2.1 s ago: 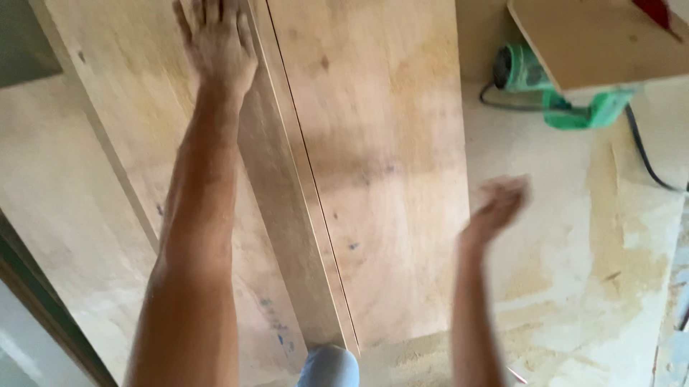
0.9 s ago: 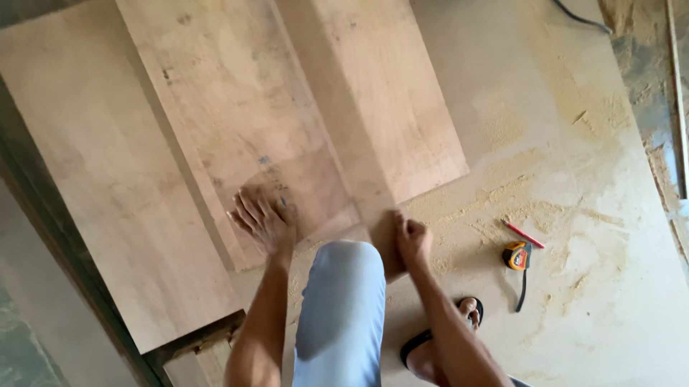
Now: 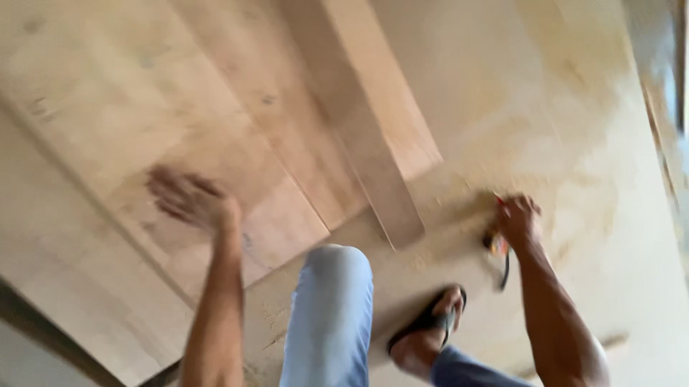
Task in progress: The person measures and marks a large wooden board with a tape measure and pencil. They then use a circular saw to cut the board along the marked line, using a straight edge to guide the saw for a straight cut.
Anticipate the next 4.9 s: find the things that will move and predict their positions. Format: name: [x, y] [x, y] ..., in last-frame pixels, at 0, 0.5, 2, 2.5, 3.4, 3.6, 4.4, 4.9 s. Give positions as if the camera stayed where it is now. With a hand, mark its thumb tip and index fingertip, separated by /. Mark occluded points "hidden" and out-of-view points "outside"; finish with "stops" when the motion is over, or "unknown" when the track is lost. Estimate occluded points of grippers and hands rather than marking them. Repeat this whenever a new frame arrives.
red carpenter pencil: [503, 203] outside outside outside [77, 149] [48, 110] [118, 82] [134, 80]
left hand: [196, 171]/[151, 164] [194, 156]/[157, 149] [120, 151]/[105, 189] outside [175, 153]/[157, 185] [174, 153]/[156, 183] [201, 153]/[173, 176] [197, 155]/[169, 178]
right hand: [508, 195]/[512, 182] outside outside outside [90, 170]/[83, 171] [59, 132]/[53, 134] [116, 103]/[108, 108] [126, 100]/[120, 107]

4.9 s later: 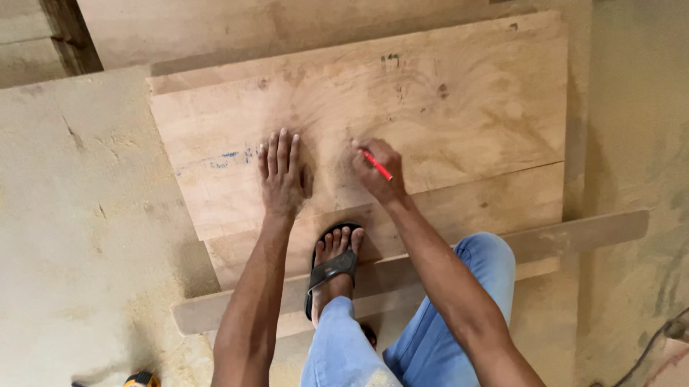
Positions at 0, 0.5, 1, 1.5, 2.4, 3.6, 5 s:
red carpenter pencil: [374, 162] [372, 156] [403, 134] [367, 142] [391, 158] [395, 137] [375, 136]
plywood panel with blue marks: [371, 126] [371, 126] [371, 126] [371, 126] [371, 126] [371, 126] [384, 117]
left hand: [304, 164]/[293, 134] [305, 167]/[294, 137] [304, 164]/[292, 134] [304, 164]/[293, 134] [303, 165]/[293, 135] [304, 165]/[293, 135] [249, 101]/[244, 67]
right hand: [363, 149]/[360, 141] [359, 145]/[364, 145] [387, 117]/[390, 118] [352, 130]/[355, 126] [377, 146]/[378, 143] [381, 122]/[383, 121] [375, 120]/[389, 104]

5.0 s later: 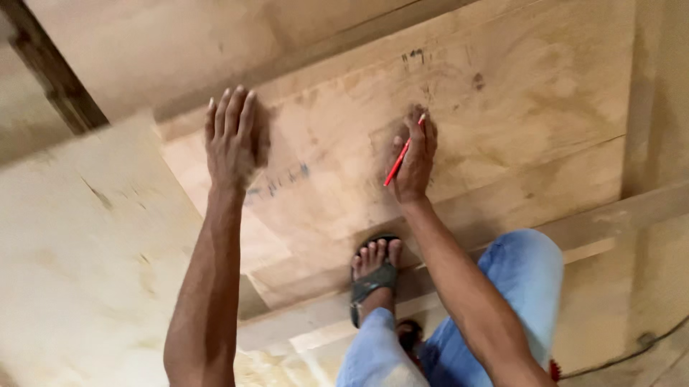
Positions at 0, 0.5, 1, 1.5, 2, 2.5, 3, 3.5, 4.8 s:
red carpenter pencil: [404, 152] [394, 138] [396, 173] [267, 260] [252, 278] [262, 302] [285, 273] [296, 238] [274, 227]
plywood panel with blue marks: [409, 120] [446, 89] [397, 158] [328, 181] [324, 180] [304, 236] [325, 179] [311, 173] [313, 149]
left hand: [260, 130]/[248, 96] [269, 101]/[247, 68] [275, 134]/[259, 96] [230, 161]/[229, 114] [174, 149]/[155, 152] [128, 221]/[123, 219] [193, 153]/[181, 133] [179, 187]/[200, 150] [165, 164]/[196, 123]
right hand: [402, 135]/[416, 114] [388, 135]/[399, 114] [396, 164]/[420, 166] [259, 243]/[285, 260] [255, 266]/[272, 281] [271, 288]/[280, 288] [292, 264]/[302, 270] [291, 230]/[310, 238] [265, 206]/[295, 226]

